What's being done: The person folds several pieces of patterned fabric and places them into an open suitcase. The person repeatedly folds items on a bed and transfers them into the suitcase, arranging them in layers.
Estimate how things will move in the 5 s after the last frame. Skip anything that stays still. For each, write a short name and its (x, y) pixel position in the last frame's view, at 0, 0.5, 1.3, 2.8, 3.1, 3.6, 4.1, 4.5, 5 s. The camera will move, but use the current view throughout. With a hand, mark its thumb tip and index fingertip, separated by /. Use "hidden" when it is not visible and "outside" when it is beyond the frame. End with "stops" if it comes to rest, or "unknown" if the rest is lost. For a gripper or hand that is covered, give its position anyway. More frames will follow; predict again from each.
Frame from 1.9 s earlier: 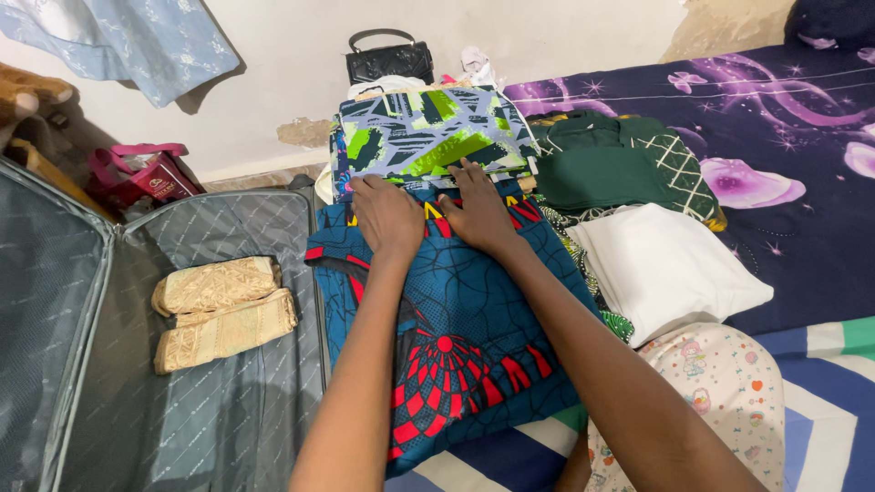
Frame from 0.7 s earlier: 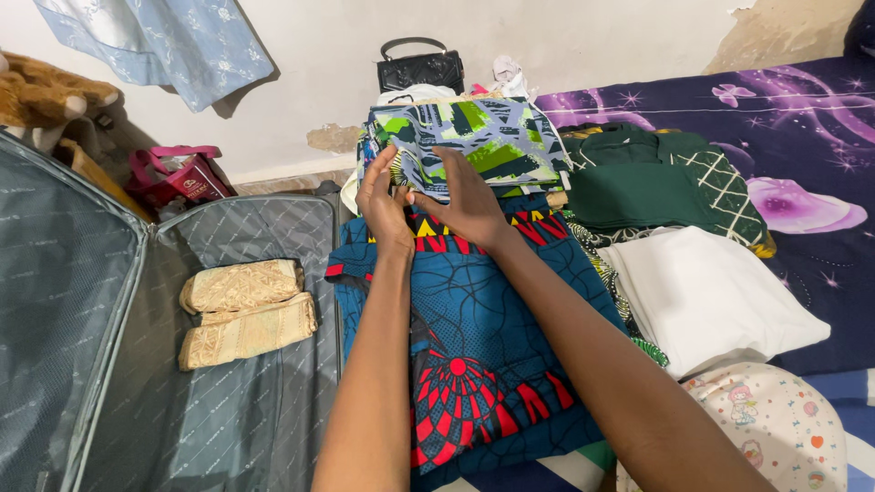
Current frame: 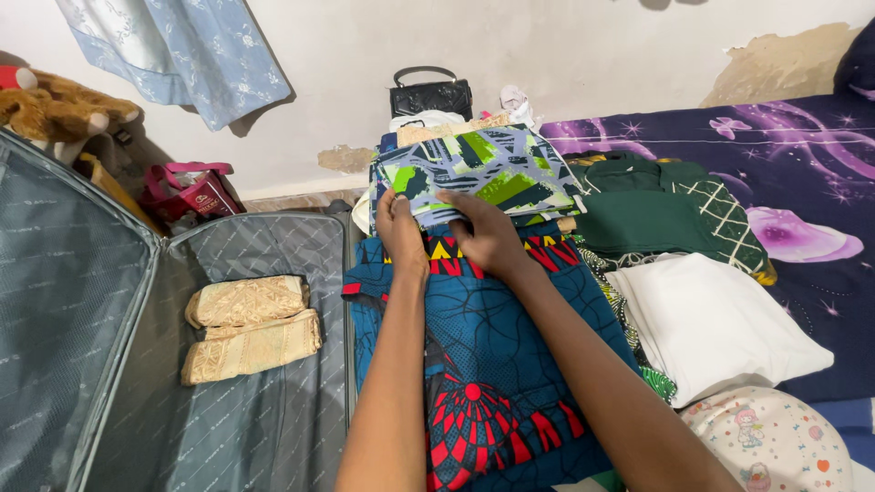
grey, lime and navy patterned fabric: (476, 172) (479, 168) (481, 167) (487, 187) (491, 198) (488, 203) (492, 207) (490, 204) (479, 206)
left hand: (401, 196)/(399, 184) (392, 196)/(410, 189) (438, 206)/(427, 201) (390, 198)/(400, 187) (382, 204)/(394, 201) (403, 241)/(423, 217) (427, 269)/(434, 232) (411, 216)/(430, 229) (400, 214)/(398, 229)
right hand: (451, 222)/(440, 191) (448, 206)/(448, 199) (459, 231)/(451, 202) (584, 169)/(573, 173) (591, 174)/(582, 174) (585, 178)/(578, 179) (587, 179)/(580, 182) (594, 180)/(581, 192) (578, 194)/(574, 213)

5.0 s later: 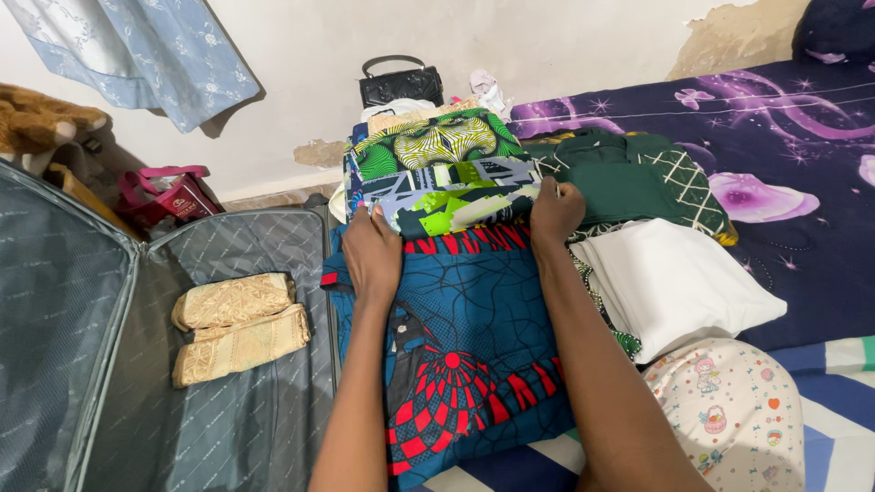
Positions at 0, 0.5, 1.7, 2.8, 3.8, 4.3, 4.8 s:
grey, lime and navy patterned fabric: (454, 197) (456, 197) (457, 188) (452, 191) (476, 186) (445, 173) (251, 239)
left hand: (376, 208)/(375, 224) (383, 225)/(375, 209) (380, 196)/(372, 198) (380, 181)/(366, 180) (407, 195)/(378, 199) (364, 214)/(367, 208) (229, 283)/(249, 279)
right hand: (549, 179)/(546, 198) (560, 192)/(544, 187) (540, 165)/(533, 171) (537, 173)/(542, 183) (544, 168)/(552, 166) (465, 160)/(474, 149) (260, 217)/(270, 209)

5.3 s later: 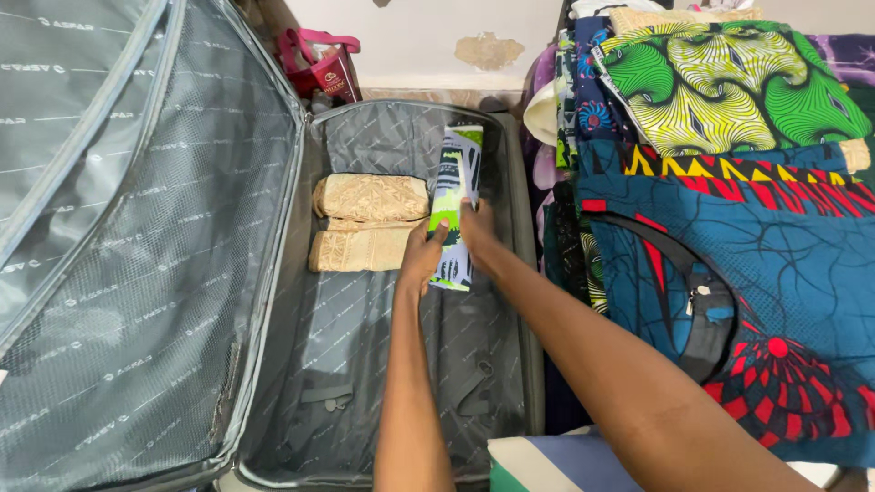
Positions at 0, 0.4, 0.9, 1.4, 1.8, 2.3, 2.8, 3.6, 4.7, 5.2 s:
grey, lime and navy patterned fabric: (454, 205) (471, 219) (478, 229) (476, 225) (476, 216) (484, 205) (484, 205) hidden hidden hidden
green and yellow swirl fabric: (725, 89) (725, 89) (725, 89) (725, 89) (725, 89) (725, 89) (725, 89) (725, 89) (718, 97) (752, 86)
left hand: (447, 223)/(454, 224) (463, 248)/(464, 240) (463, 265)/(465, 248) (471, 279)/(461, 261) (457, 270)/(452, 252) (444, 226)/(434, 207) (494, 167)/(481, 114) (736, 169)/(718, 130) (641, 146)/(647, 119) (711, 117)/(726, 95)
right hand: (464, 196)/(460, 199) (478, 218)/(482, 212) (480, 245)/(496, 230) (457, 265)/(473, 243) (457, 257)/(471, 233) (449, 223)/(459, 187) (507, 102)/(524, 44) (755, 174)/(791, 128) (852, 131)/outside (863, 133)/outside

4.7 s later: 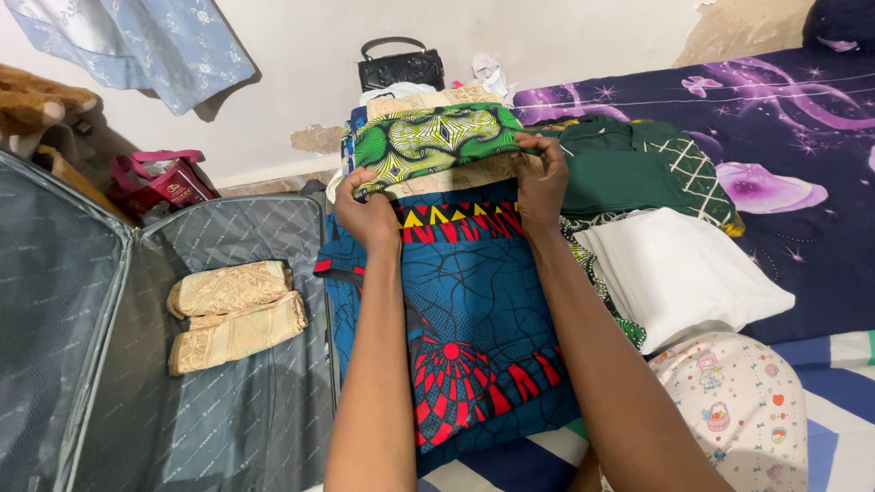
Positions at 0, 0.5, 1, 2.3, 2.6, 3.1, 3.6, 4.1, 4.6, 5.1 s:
green and yellow swirl fabric: (437, 144) (454, 132) (456, 148) (453, 160) (451, 156) (452, 154) (454, 155) (457, 153) (457, 163) (460, 177)
left hand: (376, 195)/(370, 174) (390, 168)/(390, 151) (371, 170)/(377, 166) (405, 190)/(411, 168) (442, 200)/(439, 174) (410, 191)/(422, 168) (408, 180)/(395, 172) (387, 174)/(374, 159) (378, 161)/(371, 161) (384, 172)/(373, 168)
right hand: (512, 155)/(522, 145) (534, 153)/(538, 140) (549, 137)/(545, 136) (518, 182)/(524, 163) (504, 188)/(506, 159) (487, 177)/(486, 164) (497, 177)/(522, 163) (528, 161)/(544, 144) (536, 149)/(550, 151) (541, 150)/(551, 164)

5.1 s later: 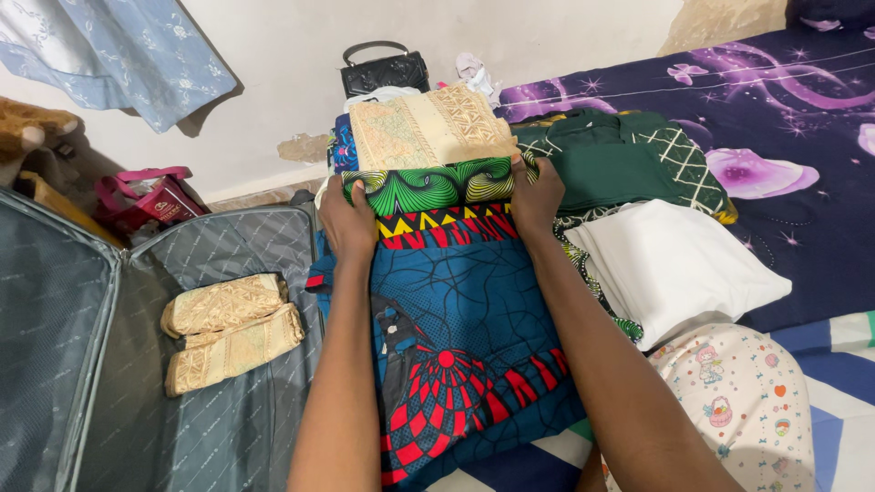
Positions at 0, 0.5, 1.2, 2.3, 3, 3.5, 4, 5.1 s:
green and yellow swirl fabric: (437, 184) (443, 180) (438, 185) (441, 181) (257, 194) (164, 284) (270, 310) (289, 296)
left hand: (358, 184)/(346, 181) (360, 188)/(345, 187) (358, 190)/(335, 187) (386, 186)/(376, 176) (241, 224)/(249, 215) (194, 294)/(217, 296) (281, 308)/(287, 313) (304, 337)/(299, 319)
right hand: (514, 155)/(526, 168) (518, 152)/(533, 150) (513, 161)/(534, 167) (522, 154)/(535, 144) (310, 166)/(304, 161) (220, 238)/(228, 246) (306, 304)/(310, 309) (313, 341)/(318, 313)

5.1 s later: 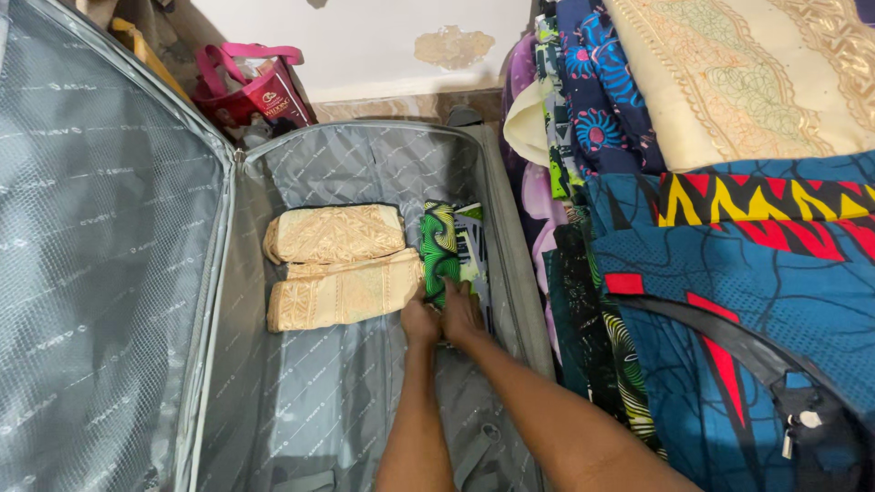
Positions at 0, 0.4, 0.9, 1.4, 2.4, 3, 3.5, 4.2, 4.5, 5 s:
green and yellow swirl fabric: (439, 257) (439, 257) (436, 255) (445, 312) stops
cream lace fabric: (752, 79) (752, 79) (752, 79) (752, 79) (752, 79) (752, 79) (752, 79) (777, 97) (744, 99) (737, 102)
left hand: (429, 303)/(423, 280) (444, 313)/(432, 292) (438, 313)/(435, 301) (436, 311)/(426, 286) (636, 182)/(609, 125) (723, 167)/(638, 137) (690, 123)/(631, 140) (759, 85)/(732, 98) (710, 134)/(699, 110) (720, 123)/(710, 105)
right hand: (445, 312)/(452, 278) (452, 336)/(448, 296) (451, 331)/(440, 293) (447, 347)/(449, 313) (638, 215)/(664, 130) (736, 192)/(781, 150) (739, 176)/(797, 109) (828, 150)/(856, 94) (858, 170)/(869, 112) (848, 178)/outside

